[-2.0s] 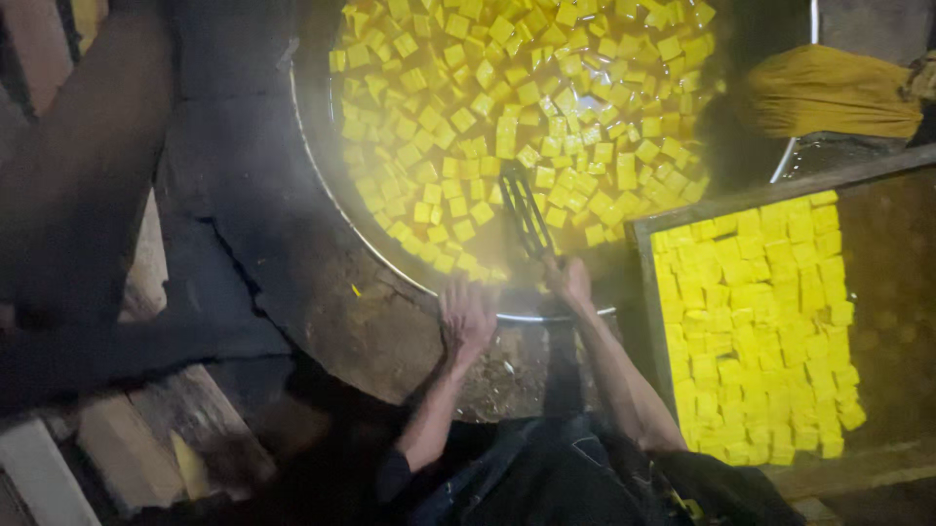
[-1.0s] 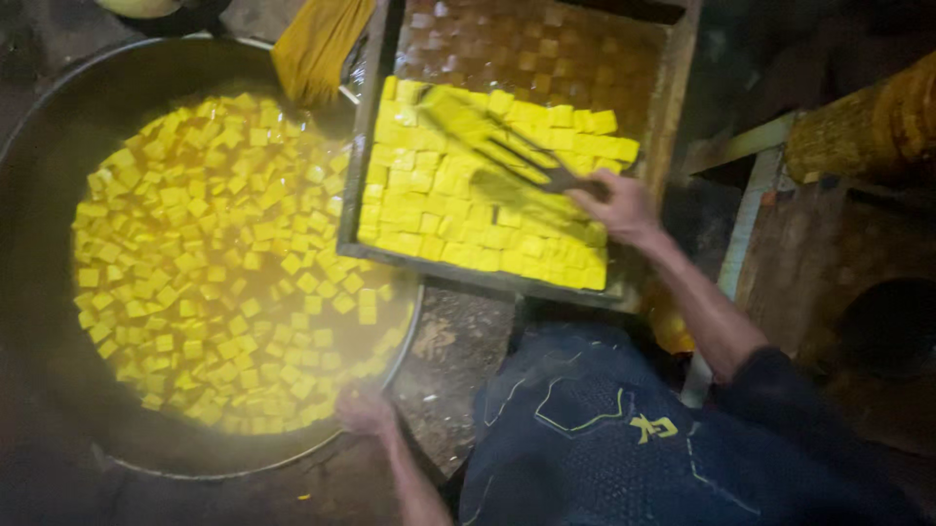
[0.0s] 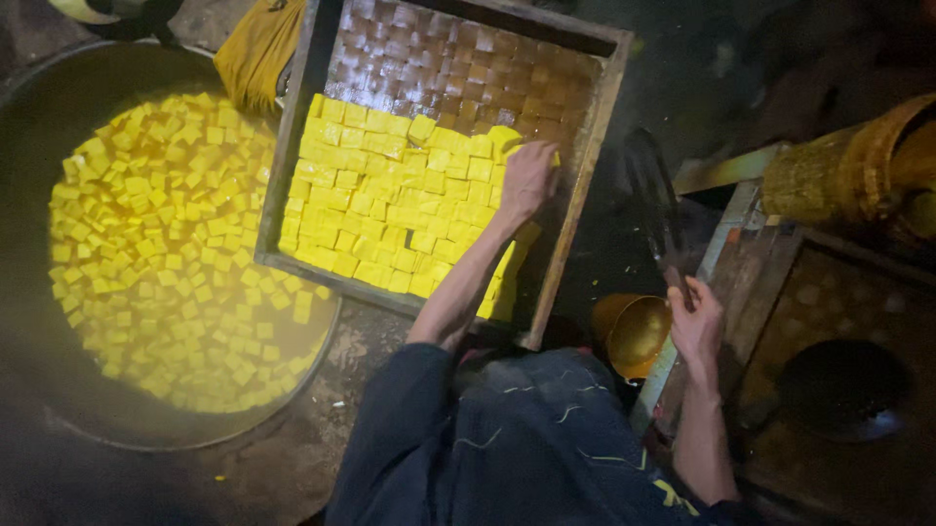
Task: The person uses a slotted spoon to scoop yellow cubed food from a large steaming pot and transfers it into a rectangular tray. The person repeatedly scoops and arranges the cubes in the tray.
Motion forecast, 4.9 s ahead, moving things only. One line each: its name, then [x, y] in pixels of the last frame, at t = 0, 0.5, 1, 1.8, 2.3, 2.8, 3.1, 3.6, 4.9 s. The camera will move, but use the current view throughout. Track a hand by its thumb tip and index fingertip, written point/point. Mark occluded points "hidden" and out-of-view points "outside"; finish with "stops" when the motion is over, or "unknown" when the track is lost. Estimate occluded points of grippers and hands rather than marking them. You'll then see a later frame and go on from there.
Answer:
black slotted spatula: [654, 205] [664, 218] [677, 206] [524, 170] [450, 157] [338, 145] [246, 302] [247, 302] [245, 282]
scoop of yellow tofu cubes: [506, 143] [525, 162] [517, 155] hidden hidden hidden hidden hidden hidden
left hand: [563, 165]/[562, 134] [521, 126]/[506, 105] [482, 93]/[473, 78] [351, 256]/[332, 247] [308, 343]/[292, 340] [276, 363]/[260, 363] [276, 374]/[258, 372] [306, 366]/[293, 368] [294, 370]/[283, 369]
right hand: [673, 289]/[682, 279] [680, 296]/[688, 285] [695, 291]/[701, 279] [574, 224]/[590, 215] [506, 202]/[522, 193] [406, 208]/[419, 204] [296, 303]/[315, 300] [255, 308]/[274, 302] [273, 293]/[294, 287]

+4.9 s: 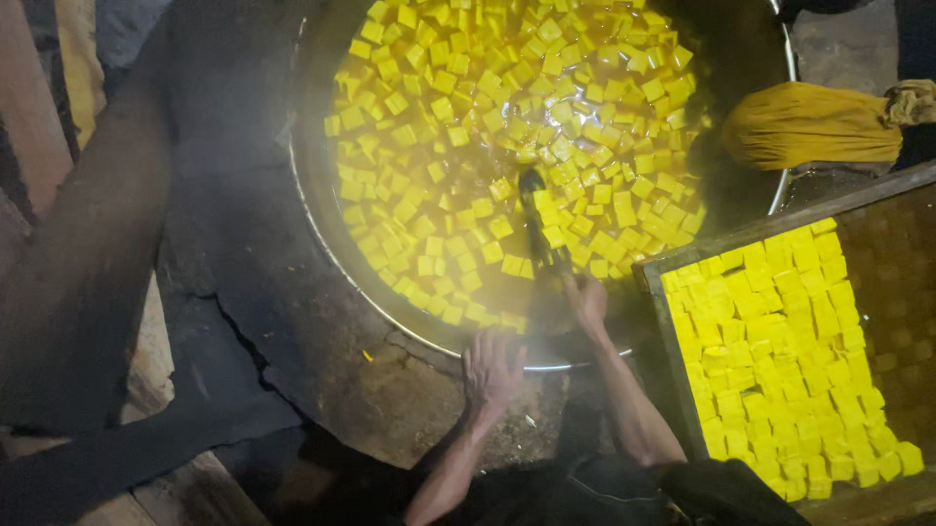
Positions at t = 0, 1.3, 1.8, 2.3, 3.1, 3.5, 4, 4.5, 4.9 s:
black slotted spatula: [541, 222] [901, 308] [904, 308] [932, 264] [543, 232] [523, 214] [486, 216] [525, 222] [585, 136]
scoop of yellow tofu cubes: [548, 216] [919, 284] [885, 264] hidden hidden hidden hidden hidden hidden
scoop of yellow tofu cubes: hidden hidden hidden hidden hidden [493, 193] [464, 185] [518, 190] [584, 93]
left hand: [524, 351]/[506, 331] [721, 375]/[723, 343] [729, 377]/[730, 343] [722, 380]/[716, 345] [516, 356]/[489, 331] [519, 360]/[494, 333] [518, 357]/[494, 335] [515, 357]/[492, 336] [503, 351]/[485, 329]
right hand: [558, 264]/[566, 271] [911, 365]/[903, 367] [884, 362]/[910, 364] [869, 351]/[871, 350] [549, 252]/[567, 253] [543, 247]/[556, 242] [521, 251]/[526, 250] [532, 240]/[537, 252] [603, 217]/[595, 214]

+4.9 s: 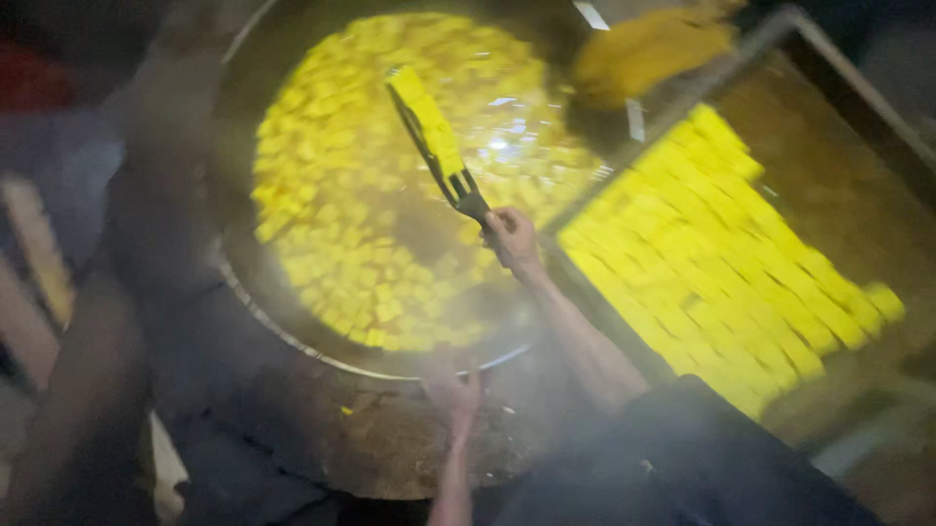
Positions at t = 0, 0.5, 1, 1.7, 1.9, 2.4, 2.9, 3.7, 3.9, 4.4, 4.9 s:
black slotted spatula: [439, 153] [790, 211] [845, 218] [875, 236] [842, 254] [504, 217] [448, 275] [384, 243] [422, 252] [449, 220] [413, 205]
scoop of yellow tofu cubes: [427, 120] [781, 185] [789, 202] [789, 202] hidden hidden hidden hidden hidden hidden hidden
scoop of yellow tofu cubes: hidden hidden hidden hidden hidden hidden hidden [355, 230] [425, 249] [440, 214] [402, 190]
left hand: [470, 361]/[449, 347] [653, 308]/[634, 278] [675, 298]/[647, 270] [674, 300]/[648, 275] [677, 302]/[652, 276] [479, 331]/[442, 317] [482, 344]/[450, 331] [487, 347]/[464, 336] [485, 347]/[462, 337] stops
right hand: [487, 210]/[485, 210] [838, 282]/[844, 278] [858, 286]/[881, 279] [887, 323]/[908, 316] [871, 332]/[892, 323] [567, 292]/[564, 292] [473, 291]/[488, 293] [432, 268]/[442, 270] [473, 287]/[479, 288] [469, 245]/[486, 243] [436, 227]/[452, 236]

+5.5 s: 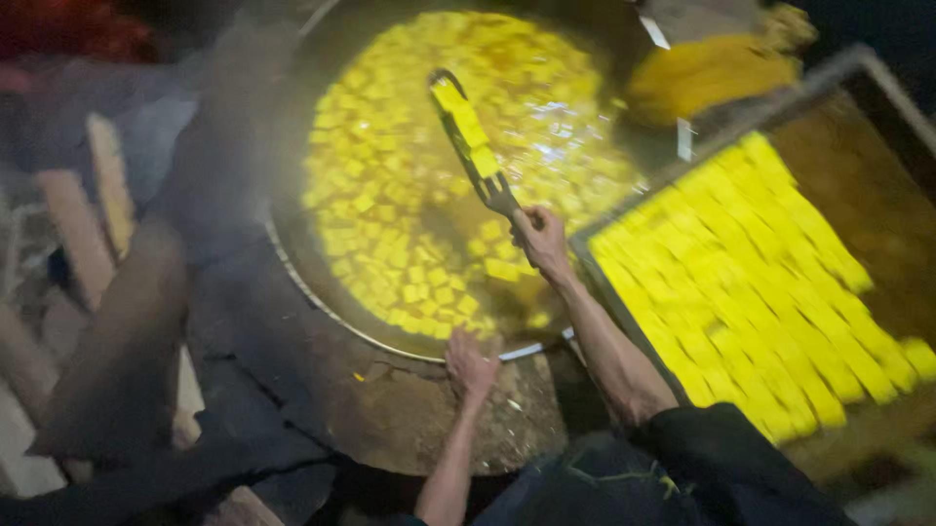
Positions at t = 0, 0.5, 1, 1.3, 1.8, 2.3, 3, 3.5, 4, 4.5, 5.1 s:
black slotted spatula: [472, 146] [829, 272] outside outside outside outside outside [567, 225] [486, 245] [409, 225] [484, 222]
scoop of yellow tofu cubes: [465, 126] [832, 256] [923, 312] [890, 320] [935, 337] [928, 334] hidden hidden hidden hidden hidden
scoop of yellow tofu cubes: hidden hidden hidden hidden hidden hidden hidden hidden hidden [392, 205] [497, 229]
left hand: [501, 331]/[475, 322] [621, 316]/[601, 288] [714, 341]/[695, 300] [730, 333]/[714, 302] outside outside [911, 402]/[931, 366] [483, 330]/[457, 315] [480, 341]/[453, 327] [484, 342]/[462, 331] [488, 344]/[468, 335]
right hand: [513, 211]/[514, 214] [887, 362]/[898, 357] outside outside outside outside outside [623, 312]/[622, 307] [506, 260]/[525, 256] [424, 242]/[441, 240] [514, 254]/[532, 256]

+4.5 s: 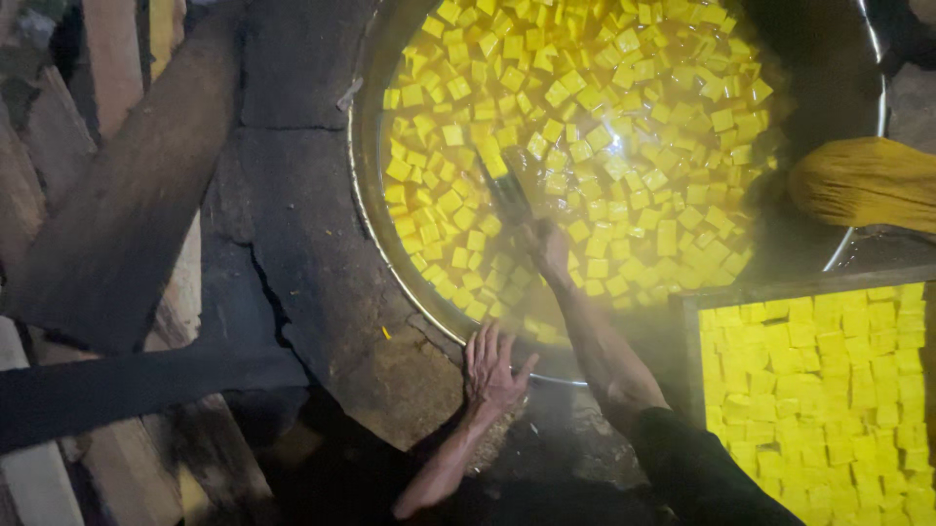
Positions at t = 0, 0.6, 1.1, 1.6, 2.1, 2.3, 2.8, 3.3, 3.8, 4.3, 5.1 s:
black slotted spatula: [505, 190] [583, 224] [567, 197] [599, 149] outside outside outside outside [771, 370] [578, 259] [541, 201]
scoop of yellow tofu cubes: [491, 155] [588, 235] [559, 183] [594, 131] outside outside outside outside hidden hidden hidden
left hand: [534, 358]/[511, 331] [534, 359]/[512, 335] [534, 357]/[511, 332] [522, 347]/[503, 325] [752, 439]/[759, 405] [767, 449]/[769, 407] [769, 446]/[770, 406] [768, 445]/[769, 409] [621, 369]/[600, 330] [542, 359]/[516, 326] [542, 366]/[519, 331]
right hand: [515, 219]/[530, 222] [601, 276]/[614, 284] [579, 221]/[599, 222] [620, 230]/[617, 232] outside outside outside [921, 508]/outside [770, 401]/[755, 404] [587, 285]/[594, 300] [568, 271]/[566, 280]

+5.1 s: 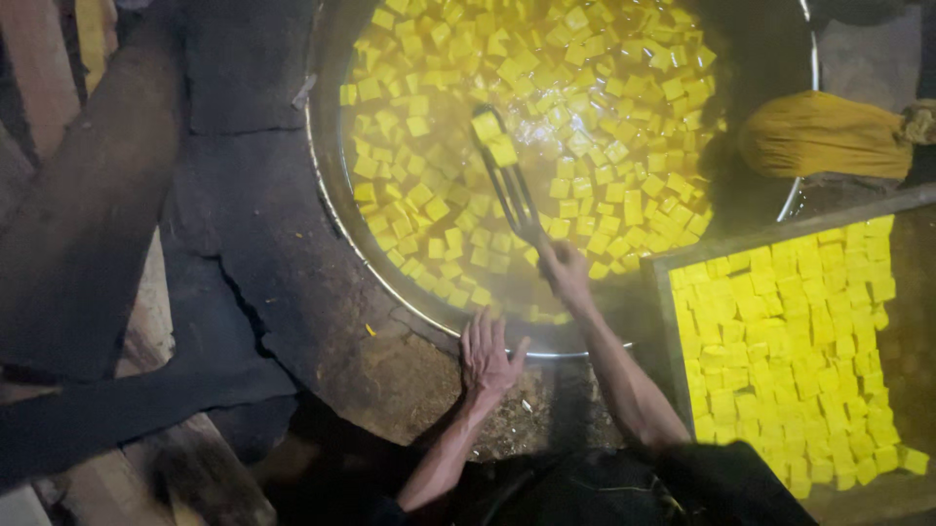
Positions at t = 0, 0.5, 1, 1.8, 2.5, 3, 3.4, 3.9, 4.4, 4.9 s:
black slotted spatula: [507, 178] [576, 218] [555, 124] [931, 403] [914, 414] [911, 343] [555, 235] [541, 197] [520, 156] [717, 181]
scoop of yellow tofu cubes: [494, 139] [575, 221] [556, 100] outside [888, 397] hidden hidden hidden hidden hidden
scoop of yellow tofu cubes: hidden hidden hidden hidden hidden hidden hidden hidden [507, 115] [731, 138]
left hand: [526, 342]/[500, 310] [524, 342]/[501, 315] [519, 340]/[493, 315] [730, 407]/[735, 369] [719, 401]/[722, 365] [707, 399]/[706, 363] [512, 339]/[485, 308] [516, 347]/[489, 319] [515, 348]/[489, 319] [512, 334]/[490, 309]
right hand: [541, 244]/[540, 254] [586, 254]/[596, 257] [564, 189]/[561, 193] [935, 468]/outside [896, 470]/[922, 473] [847, 434]/[860, 433] [577, 284]/[574, 298] [547, 215]/[553, 228] [533, 191]/[537, 198] [723, 298]/[715, 291]

